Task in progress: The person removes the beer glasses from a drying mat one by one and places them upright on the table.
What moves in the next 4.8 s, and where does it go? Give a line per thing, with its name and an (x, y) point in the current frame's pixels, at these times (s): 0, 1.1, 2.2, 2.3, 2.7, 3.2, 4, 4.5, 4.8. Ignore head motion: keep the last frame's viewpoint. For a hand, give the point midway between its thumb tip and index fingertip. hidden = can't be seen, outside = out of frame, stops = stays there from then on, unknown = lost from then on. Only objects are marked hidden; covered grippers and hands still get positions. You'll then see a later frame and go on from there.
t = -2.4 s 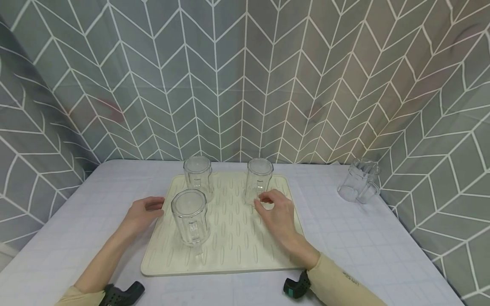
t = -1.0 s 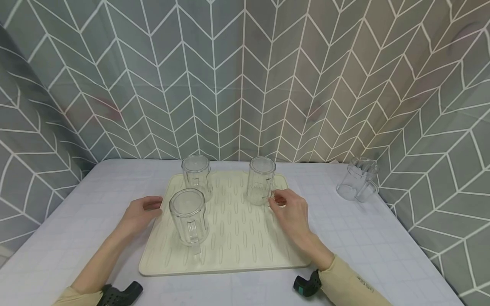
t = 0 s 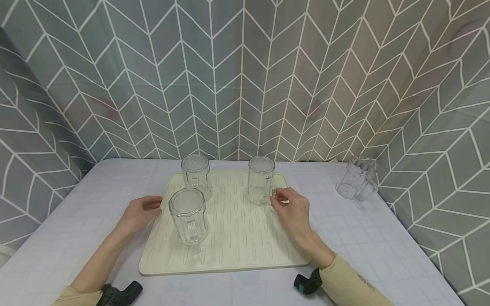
clear glass beer mug: (260, 179) (264, 177) (266, 172) (265, 171) (267, 169) (267, 166) (261, 168) stops
left hand: (156, 206) (156, 206) (155, 206) (155, 206) (155, 206) (155, 206) (154, 202) (156, 184) (167, 178)
right hand: (271, 197) (275, 194) (278, 191) (278, 191) (280, 190) (281, 189) (277, 192) stops

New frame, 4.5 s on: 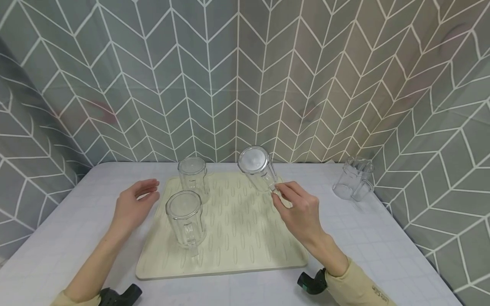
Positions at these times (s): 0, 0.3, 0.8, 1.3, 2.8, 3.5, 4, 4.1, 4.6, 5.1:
clear glass beer mug: (257, 167) (257, 168) (255, 169) (253, 171) (249, 170) (246, 170) (243, 167) (243, 167) (244, 166) (247, 167)
left hand: (153, 187) (163, 181) (193, 178) (222, 177) (245, 165) stops

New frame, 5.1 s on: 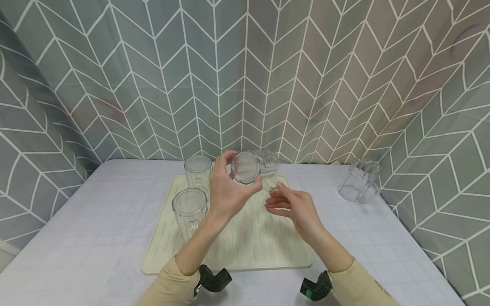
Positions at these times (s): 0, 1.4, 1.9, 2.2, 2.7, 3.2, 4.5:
clear glass beer mug: (253, 167) (265, 165) (267, 164) (267, 163) (267, 163) (267, 163) (273, 162)
left hand: (248, 167) (253, 175) (254, 176) (254, 176) (254, 177) (252, 176) (216, 161)
right hand: (273, 191) (284, 185) (288, 183) (287, 183) (286, 184) (285, 185) (290, 182)

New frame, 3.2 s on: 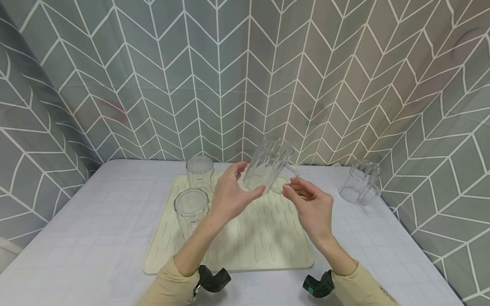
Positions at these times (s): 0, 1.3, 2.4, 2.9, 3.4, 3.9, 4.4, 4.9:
clear glass beer mug: (268, 164) (274, 163) (278, 163) (285, 165) (299, 167) (306, 166) (311, 164) (318, 165)
left hand: (254, 176) (218, 161) (157, 181) (157, 198) (161, 202) stops
right hand: (286, 186) (291, 183) (294, 183) (301, 185) (314, 187) (322, 185) (327, 183) (332, 184)

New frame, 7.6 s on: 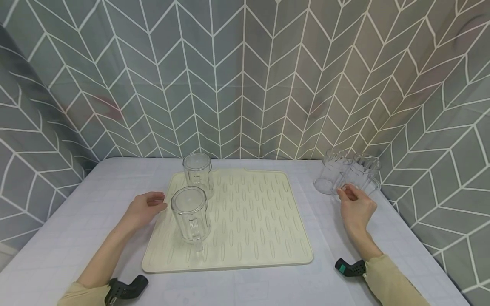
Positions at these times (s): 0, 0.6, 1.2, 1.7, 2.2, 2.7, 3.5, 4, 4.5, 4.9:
right hand: (344, 187) (342, 191) (344, 190) (355, 185) (318, 187) (292, 194) (253, 226) (236, 237) (220, 238) (209, 240)

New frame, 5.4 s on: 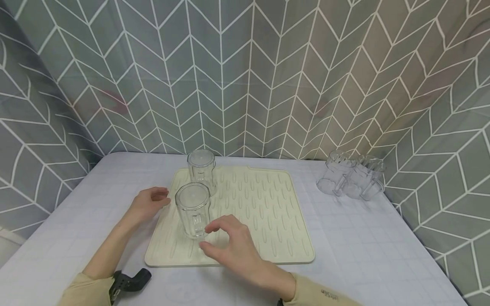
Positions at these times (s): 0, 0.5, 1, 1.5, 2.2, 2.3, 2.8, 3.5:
right hand: (200, 241) (195, 245) (197, 243) (203, 242) (215, 236) stops

